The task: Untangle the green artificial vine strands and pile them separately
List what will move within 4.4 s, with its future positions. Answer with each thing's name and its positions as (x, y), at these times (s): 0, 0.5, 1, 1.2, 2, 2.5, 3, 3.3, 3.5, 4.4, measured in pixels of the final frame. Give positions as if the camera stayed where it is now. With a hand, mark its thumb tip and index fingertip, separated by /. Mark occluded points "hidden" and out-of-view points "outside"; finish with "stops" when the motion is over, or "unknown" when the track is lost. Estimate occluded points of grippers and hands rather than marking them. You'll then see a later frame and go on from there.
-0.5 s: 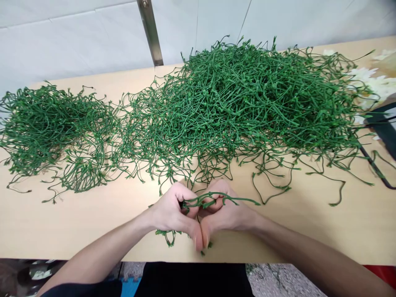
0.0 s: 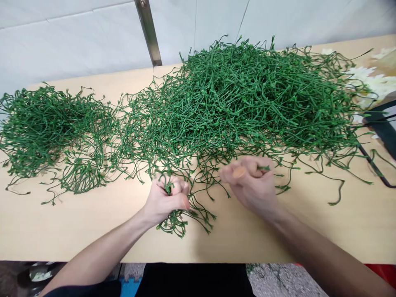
tangled bunch of green vine strands: (181, 214) (185, 219) (186, 213) (186, 213) (185, 214) (185, 214) (185, 216) (183, 218) (182, 220) (173, 231)
left hand: (190, 201)/(168, 204) (199, 190)/(195, 196) (193, 178)/(189, 185) (193, 175)/(189, 183) (199, 176)/(191, 182) (200, 176)/(189, 183) (211, 199)/(193, 186) (207, 189)/(191, 184) (207, 186)/(191, 180) (215, 214)/(195, 231)
right hand: (229, 175)/(254, 182) (227, 146)/(228, 134) (201, 180)/(204, 186) (200, 187)/(202, 190) (198, 204)/(205, 196) (200, 204)/(205, 191) (200, 202)/(202, 193) (199, 199)/(203, 192) (197, 194)/(201, 190) (195, 203)/(215, 218)

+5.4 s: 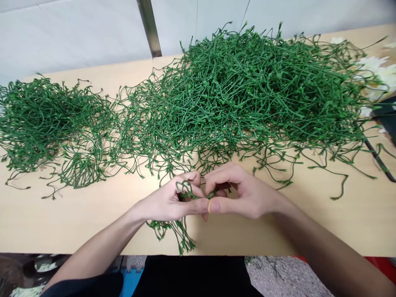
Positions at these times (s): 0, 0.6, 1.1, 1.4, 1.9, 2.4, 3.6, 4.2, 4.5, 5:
tangled bunch of green vine strands: (176, 224) (174, 223) (178, 223) (180, 223) (179, 223) (179, 221) (186, 210) (186, 202) (184, 197) (186, 195)
short green vine sprig: hidden hidden hidden hidden (215, 200) (235, 178) (233, 158) hidden hidden hidden
left hand: (216, 207)/(204, 221) (214, 207)/(201, 221) (221, 271)/(182, 204) (207, 255)/(176, 205) (214, 231)/(173, 207) (212, 216)/(172, 198) (179, 150)/(197, 152) (157, 150)/(187, 146) (156, 163)/(187, 142) (195, 163)/(191, 172)
right hand: (204, 213)/(216, 211) (206, 205)/(205, 215) (213, 251)/(215, 214) (223, 281)/(222, 207) (206, 239)/(235, 197) (217, 195)/(245, 187) (221, 146)/(218, 148) (195, 193)/(196, 187) (192, 194)/(193, 191) (201, 174)/(196, 176)

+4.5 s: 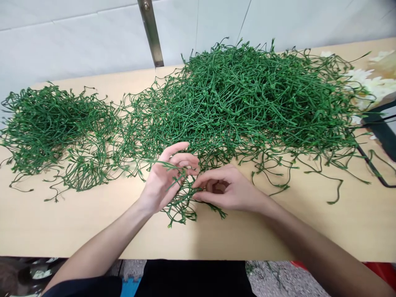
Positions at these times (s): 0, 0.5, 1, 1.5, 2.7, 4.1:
left hand: (159, 166)/(188, 147) (195, 166)/(191, 175) (197, 187)/(195, 184) (192, 191)/(195, 185) (194, 182)/(193, 181) (209, 188)/(196, 202)
right hand: (192, 197)/(193, 194) (201, 178)/(196, 180) (200, 192)/(204, 188) (210, 190)/(201, 190) (204, 183)/(204, 184) (207, 187)/(209, 197)

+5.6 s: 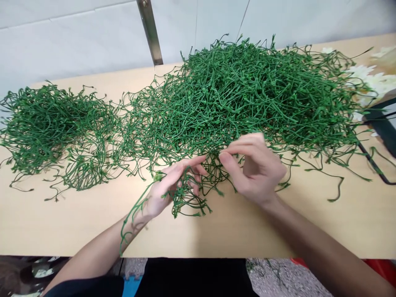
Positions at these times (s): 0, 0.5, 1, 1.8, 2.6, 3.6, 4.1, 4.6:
tangled bunch of green vine strands: (187, 194) (188, 196) (186, 192) (185, 189) (193, 198) (198, 196) (195, 194) (192, 191)
left hand: (182, 163)/(205, 161) (187, 168)/(205, 154) (183, 160)/(199, 158) (182, 163)/(199, 156) (198, 176)/(203, 166) (206, 183)/(202, 179) (199, 175)/(200, 177) (202, 182)/(197, 179)
right hand: (221, 155)/(219, 158) (199, 177)/(194, 175) (231, 145)/(232, 149) (199, 196)/(199, 182) (203, 182)/(205, 189) (206, 179)/(206, 188) (205, 180)/(204, 190) (206, 181)/(208, 187)

